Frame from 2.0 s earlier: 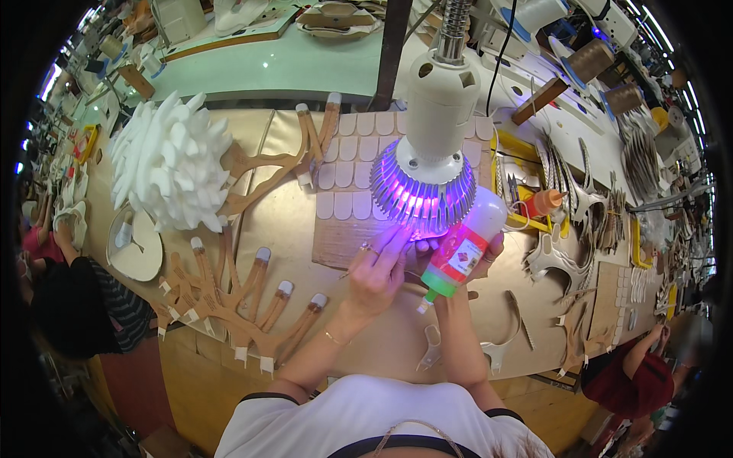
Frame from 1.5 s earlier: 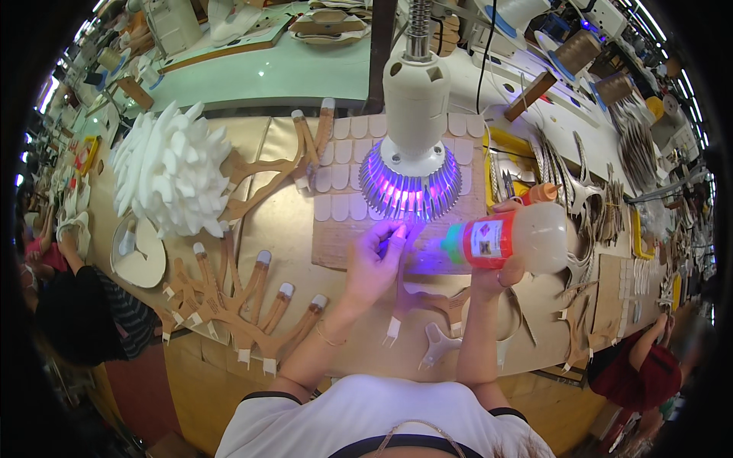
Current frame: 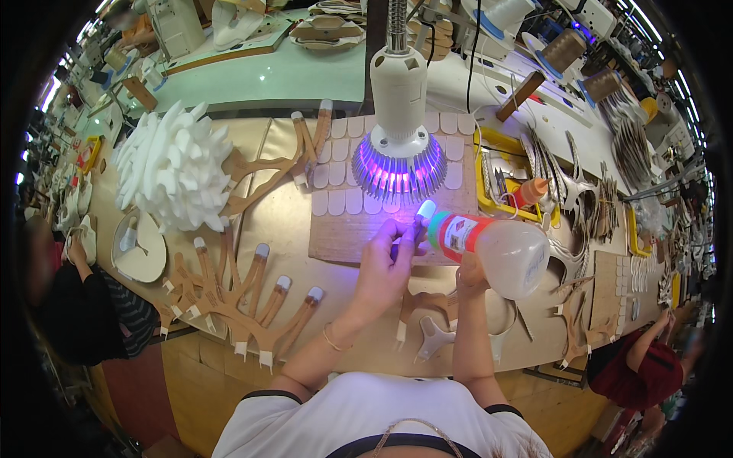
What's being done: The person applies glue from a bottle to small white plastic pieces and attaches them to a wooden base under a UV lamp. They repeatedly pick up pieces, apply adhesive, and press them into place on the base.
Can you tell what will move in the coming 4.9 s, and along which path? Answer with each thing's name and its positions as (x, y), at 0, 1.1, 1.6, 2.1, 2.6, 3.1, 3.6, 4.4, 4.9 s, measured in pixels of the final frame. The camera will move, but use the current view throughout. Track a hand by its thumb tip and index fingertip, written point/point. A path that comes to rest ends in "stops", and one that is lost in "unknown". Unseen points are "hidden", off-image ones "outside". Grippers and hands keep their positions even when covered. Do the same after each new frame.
glue bottle with red label and green cap: (483, 245) (491, 230) (493, 230) (492, 239) (483, 258) (491, 257) (494, 255) (574, 434) (559, 420)
branched silver and tan sandal strap: (416, 300) (418, 305) (420, 308) (420, 306) (420, 305) (419, 303) (423, 310) (548, 377) (530, 318)
left hand: (411, 232)/(416, 234) (412, 244)/(414, 245) (410, 240)/(418, 245) (406, 237)/(419, 239) (407, 235)/(417, 240) (406, 235)/(422, 234) (412, 245)/(425, 245) (593, 333)/(591, 335) (556, 271)/(557, 253)
right hand: (441, 250)/(474, 220) (462, 234)/(484, 215) (459, 230)/(483, 214) (452, 239)/(478, 222) (440, 256)/(473, 229) (451, 261)/(473, 231) (450, 256)/(478, 226) (579, 448)/(585, 435) (566, 432)/(568, 423)

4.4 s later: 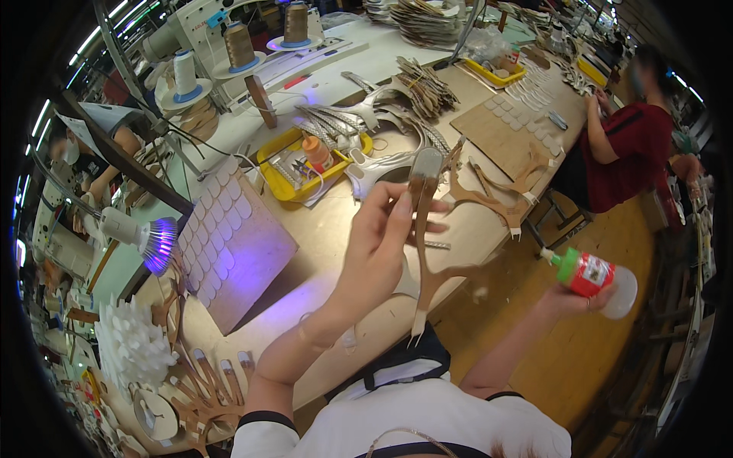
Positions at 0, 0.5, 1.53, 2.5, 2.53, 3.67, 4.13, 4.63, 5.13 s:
glue bottle with red label and green cap: (593, 278) (571, 278) (487, 247) (290, 274) (287, 268) (262, 233) (272, 228) (276, 224) (301, 246)
branched silver and tan sandal strap: (433, 278) (430, 233) stops
branched silver and tan sandal strap: (401, 286) (401, 286) (330, 329) (285, 342) (271, 343) (252, 305) (256, 297) (261, 298) (265, 305)
left hand: (404, 202)/(422, 203) (402, 180)/(390, 166) (375, 285)/(355, 274) (275, 282)/(305, 286) (271, 280)/(301, 282) (250, 272)/(260, 264) (260, 267)/(249, 265) (255, 274)/(246, 272) (293, 377)/(285, 377)
right hand: (613, 286)/(611, 266) (588, 282)/(587, 270) (507, 242)/(487, 225) (286, 260)/(267, 264) (279, 251)/(264, 259) (253, 202)/(246, 231) (267, 193)/(252, 223) (269, 190)/(256, 220) (329, 234)/(285, 254)

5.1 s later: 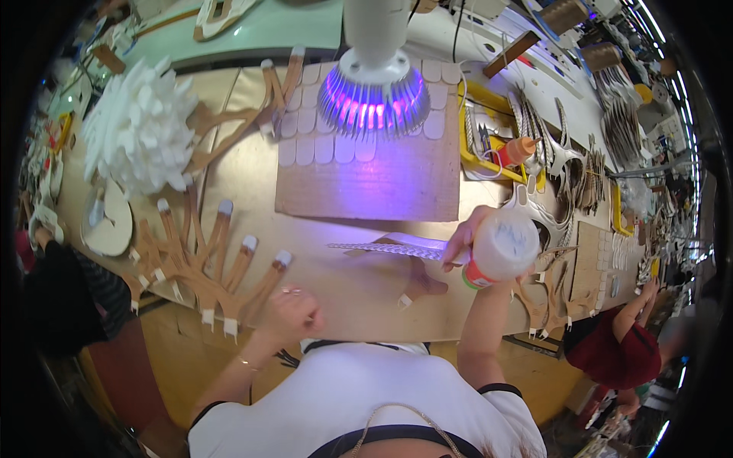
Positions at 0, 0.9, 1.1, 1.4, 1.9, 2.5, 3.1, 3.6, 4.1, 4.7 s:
glue bottle with red label and green cap: (497, 250) (443, 179) (440, 175) (441, 174) (474, 163) (450, 185) (450, 192) (452, 200) (464, 176) (460, 164)
branched silver and tan sandal strap: (417, 266) (388, 245) (387, 238) (387, 238) (373, 252) (379, 262) stops
left hand: (321, 308)/(316, 305) (376, 201)/(373, 185) (372, 192)/(371, 174) (372, 187)/(373, 170) (376, 181)/(376, 182) (384, 192)/(384, 195) (383, 191)/(384, 195) (384, 194)/(388, 197) (385, 200)/(387, 203) (375, 192)/(383, 196)
right hand: (533, 274)/(469, 233) (461, 201)/(413, 150) (468, 198)/(421, 142) (466, 186)/(426, 138) (514, 161)/(466, 124) (402, 187)/(457, 160) (400, 191)/(452, 169) (400, 195)/(443, 177) (417, 173)/(473, 154) (413, 162)/(461, 139)

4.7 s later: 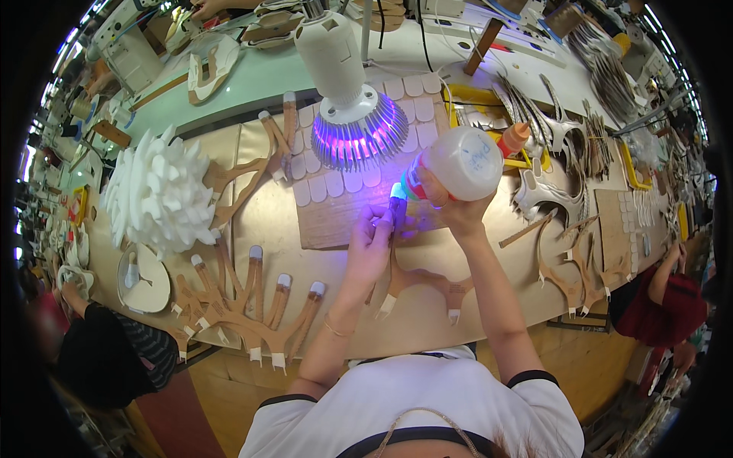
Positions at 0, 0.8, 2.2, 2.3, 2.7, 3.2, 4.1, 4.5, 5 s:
glue bottle with red label and green cap: (455, 168) (453, 165) (443, 177) (442, 180) (441, 182) (453, 158) (593, 266) (620, 347) (601, 339)
branched silver and tan sandal strap: (405, 278) (393, 265) (394, 265) (395, 264) (395, 264) (395, 266) (481, 278) (524, 307) (501, 275)
left hand: (388, 212)/(396, 214) (367, 204)/(376, 204) (371, 203)/(378, 205) (371, 202)/(378, 204) (371, 201)/(378, 203) (372, 203)/(383, 204) (472, 266)/(474, 265) (550, 245)/(547, 246) (466, 267)/(467, 246)
right hand: (412, 177)/(450, 145) (411, 176)/(442, 146) (396, 192)/(421, 166) (396, 192)/(421, 166) (397, 195)/(414, 172) (409, 173)/(434, 151) (596, 263)/(610, 262) (629, 353)/(630, 344) (619, 345)/(613, 330)

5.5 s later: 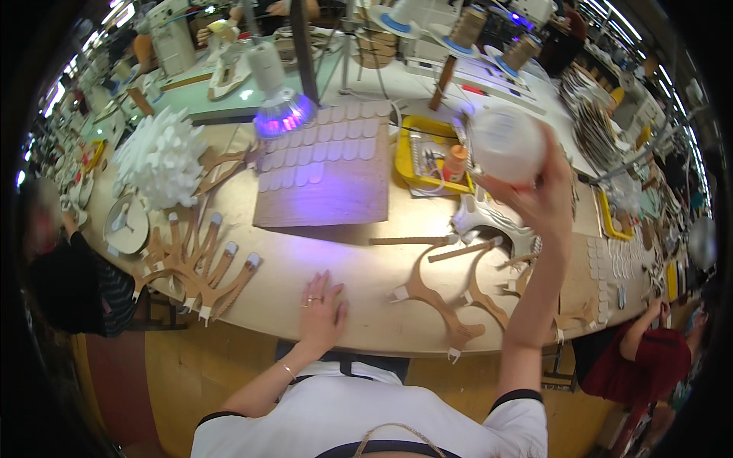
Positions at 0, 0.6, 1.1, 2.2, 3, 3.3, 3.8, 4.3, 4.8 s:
glue bottle with red label and green cap: (507, 149) (451, 121) (473, 115) (609, 259) (633, 221) (631, 219) stops
left hand: (344, 305)/(339, 286) (354, 316)/(353, 295) (364, 318)/(366, 295) (341, 314)/(340, 291) (355, 277)/(354, 256) (356, 268)/(354, 248) (353, 264)/(352, 244) (331, 324)/(328, 303) (354, 311)/(351, 295)
right hand: (494, 181)/(515, 134) (446, 142)/(448, 135) (451, 126)/(460, 124) (612, 262)/(612, 257) (633, 229)/(634, 227) (631, 230)/(634, 226) (632, 229)/(636, 219) (586, 215)/(594, 216) (505, 220)/(510, 221)

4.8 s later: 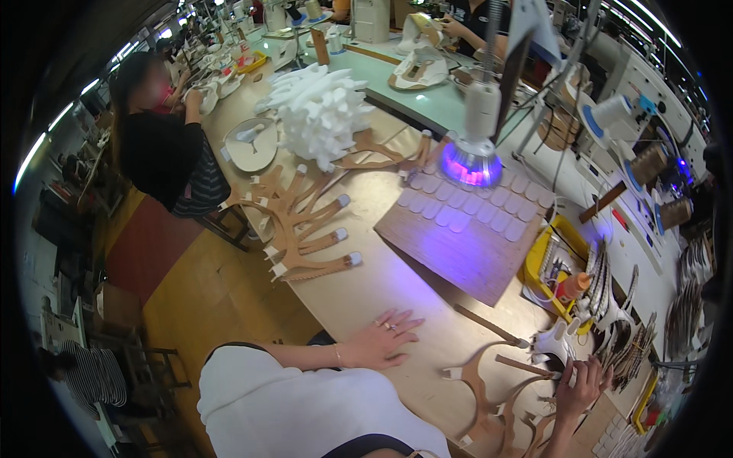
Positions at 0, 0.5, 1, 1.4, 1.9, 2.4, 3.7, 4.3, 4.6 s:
branched silver and tan sandal strap: (384, 164) (384, 164) (384, 164) (405, 146) (430, 245) (465, 381) (485, 331) (469, 279) (456, 279)
small white oval piece: (459, 222) (459, 222) (459, 222) (459, 222) (459, 222) (459, 222) (425, 251) (449, 252) (427, 228)
left hand: (406, 355)/(414, 340) (380, 202)/(384, 195) (435, 149)/(426, 149) (428, 120)/(424, 126) (419, 249)/(438, 238) (466, 348)/(484, 334) (424, 268)/(426, 279) (430, 257)/(445, 253) (430, 231)/(438, 228)
right hand: (576, 362)/(578, 366) (453, 330)/(457, 330) (467, 347)/(473, 347) (473, 325)/(479, 322) (480, 333)/(485, 326) (473, 387)/(465, 369) (475, 310)/(487, 314) (446, 267)/(471, 272) (435, 264)/(457, 277)

